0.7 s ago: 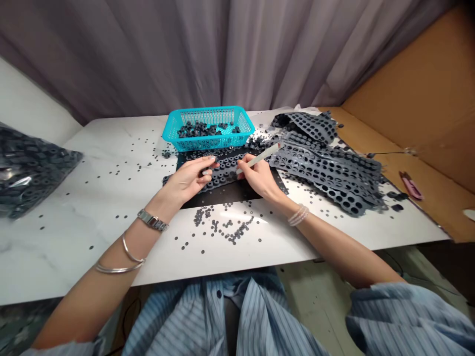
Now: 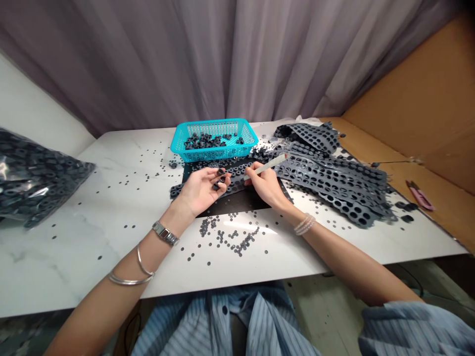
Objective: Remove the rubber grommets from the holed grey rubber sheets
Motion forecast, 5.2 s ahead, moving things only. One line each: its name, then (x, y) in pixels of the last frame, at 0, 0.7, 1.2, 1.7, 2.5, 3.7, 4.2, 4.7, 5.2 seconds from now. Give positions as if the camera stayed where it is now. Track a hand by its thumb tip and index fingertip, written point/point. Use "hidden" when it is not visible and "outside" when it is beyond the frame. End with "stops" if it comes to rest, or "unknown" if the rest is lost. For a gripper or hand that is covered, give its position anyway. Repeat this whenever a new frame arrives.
slim off-white craft knife: (269, 165) (258, 168) (254, 171) (264, 169) (261, 171) (254, 176) (253, 175) (271, 167) (269, 168)
handful of small black rubber grommets: (220, 177) (228, 181) (219, 176) (208, 170) hidden hidden hidden hidden hidden
left hand: (219, 169)/(222, 170) (232, 182)/(233, 179) (231, 179)/(232, 182) (208, 164)/(208, 164) unknown
right hand: (246, 169)/(249, 177) (238, 173)/(241, 182) (237, 175)/(241, 182) (244, 169)/(248, 178) (246, 169)/(249, 178) (235, 179)/(239, 188) (234, 180)/(239, 188) (245, 167)/(248, 178) (244, 168)/(248, 179)

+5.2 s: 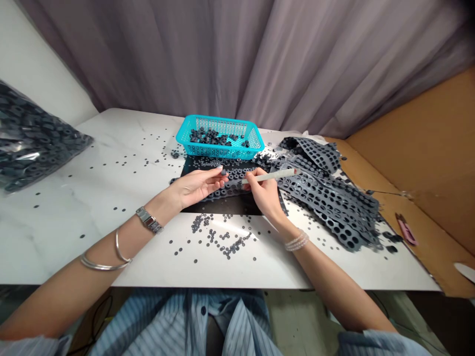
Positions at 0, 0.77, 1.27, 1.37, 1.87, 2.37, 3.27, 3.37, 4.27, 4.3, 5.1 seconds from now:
slim off-white craft knife: (272, 176) (265, 174) (258, 176) (257, 176) (269, 175) (263, 176) (261, 177) (259, 179) (256, 178) stops
left hand: (222, 167)/(224, 172) (233, 179)/(236, 176) (229, 184)/(228, 184) (229, 184)/(228, 185) (224, 167)/(223, 167) (224, 167)/(226, 168) (227, 187)/(231, 185) (229, 189)/(232, 186) (228, 188)/(229, 190) (228, 189)/(229, 189) (227, 173)/(224, 173)
right hand: (248, 172)/(249, 183) (244, 172)/(245, 182) (238, 177)/(240, 187) (237, 178)/(239, 187) (246, 170)/(246, 181) (250, 171)/(252, 179) (239, 177)/(241, 189) (238, 178)/(240, 189) (237, 181)/(238, 190) stops

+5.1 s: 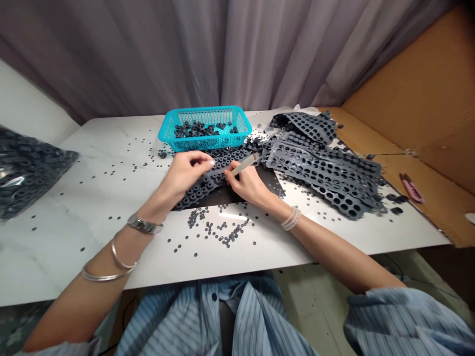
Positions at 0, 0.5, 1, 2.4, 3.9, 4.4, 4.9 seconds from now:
slim off-white craft knife: (244, 164) (261, 156) (264, 159) (262, 152) (244, 161) (240, 161) (256, 150)
left hand: (213, 163)/(212, 164) (205, 158)/(207, 155) (203, 149)/(204, 156) (214, 167)/(219, 166) (217, 177)/(221, 175) (218, 174)/(220, 178) (207, 162)/(210, 156)
right hand: (226, 171)/(230, 179) (238, 157)/(240, 169) (239, 153)/(241, 167) (238, 148)/(240, 156) (222, 165)/(227, 175) (221, 168)/(226, 176) (230, 150)/(233, 161)

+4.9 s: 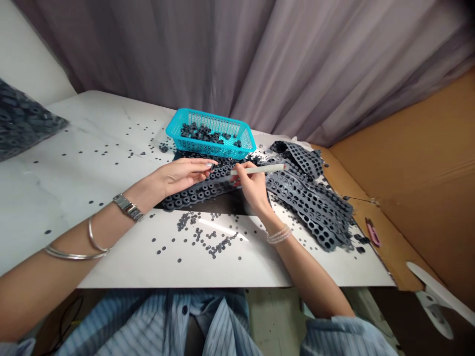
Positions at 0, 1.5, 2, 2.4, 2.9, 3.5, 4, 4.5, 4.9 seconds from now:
slim off-white craft knife: (260, 169) (239, 185) (256, 177) (256, 176) (245, 177) (239, 178) (251, 176) (247, 180) (244, 181)
left hand: (212, 169)/(216, 163) (214, 189)/(215, 193) (210, 169)/(212, 165) (212, 167)/(213, 168) (212, 177)/(211, 179) (213, 187)/(215, 189) (204, 163)/(206, 159) (202, 161)/(205, 156) (209, 181)/(214, 185)
right hand: (236, 163)/(236, 174) (221, 185)/(223, 194) (230, 174)/(231, 185) (231, 172)/(233, 183) (222, 177)/(225, 188) (219, 180)/(222, 189) (226, 173)/(228, 183) (221, 177)/(223, 187) (221, 182)/(223, 192)

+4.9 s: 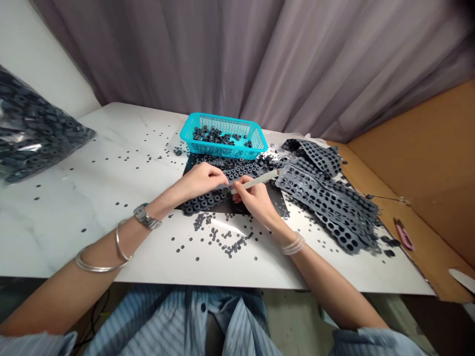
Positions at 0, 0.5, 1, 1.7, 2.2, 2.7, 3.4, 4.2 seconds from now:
slim off-white craft knife: (257, 181) (252, 183) (255, 182) (247, 186) (246, 198) (292, 167) (256, 183) (250, 188)
left hand: (222, 181)/(227, 185) (223, 195)/(225, 196) (222, 178)/(219, 178) (219, 162)/(219, 168) (232, 176)/(225, 184) (213, 187)/(212, 187) (217, 187)/(221, 184) (222, 181)/(221, 182)
right hand: (234, 182)/(236, 192) (231, 185)/(235, 196) (233, 181)/(236, 193) (230, 178)/(232, 184) (230, 178)/(223, 177) (293, 153)/(295, 146) (231, 181)/(234, 189) (228, 185)/(231, 193)

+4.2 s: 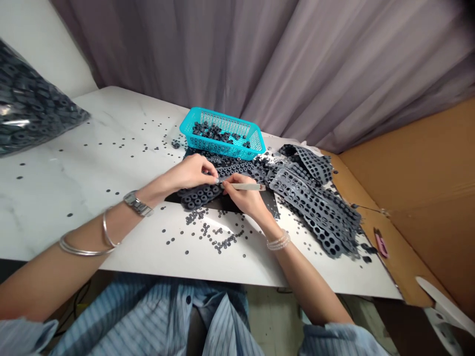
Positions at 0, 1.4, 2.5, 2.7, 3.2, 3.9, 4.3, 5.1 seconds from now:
slim off-white craft knife: (245, 187) (248, 188) (243, 190) (253, 190) (237, 203) (231, 209) (230, 210) (247, 196)
left hand: (218, 178)/(216, 178) (212, 182)/(214, 186) (207, 183)/(206, 184) (206, 184)/(208, 184) (195, 195)/(201, 188) (202, 186)/(207, 190) (201, 190)/(207, 189) (200, 175)/(199, 170)
right hand: (224, 182)/(225, 190) (223, 184)/(225, 193) (220, 185)/(221, 193) (230, 173)/(226, 181) (221, 186)/(229, 193) (217, 197)/(223, 198) (222, 198)/(223, 198) (243, 181)/(244, 184)

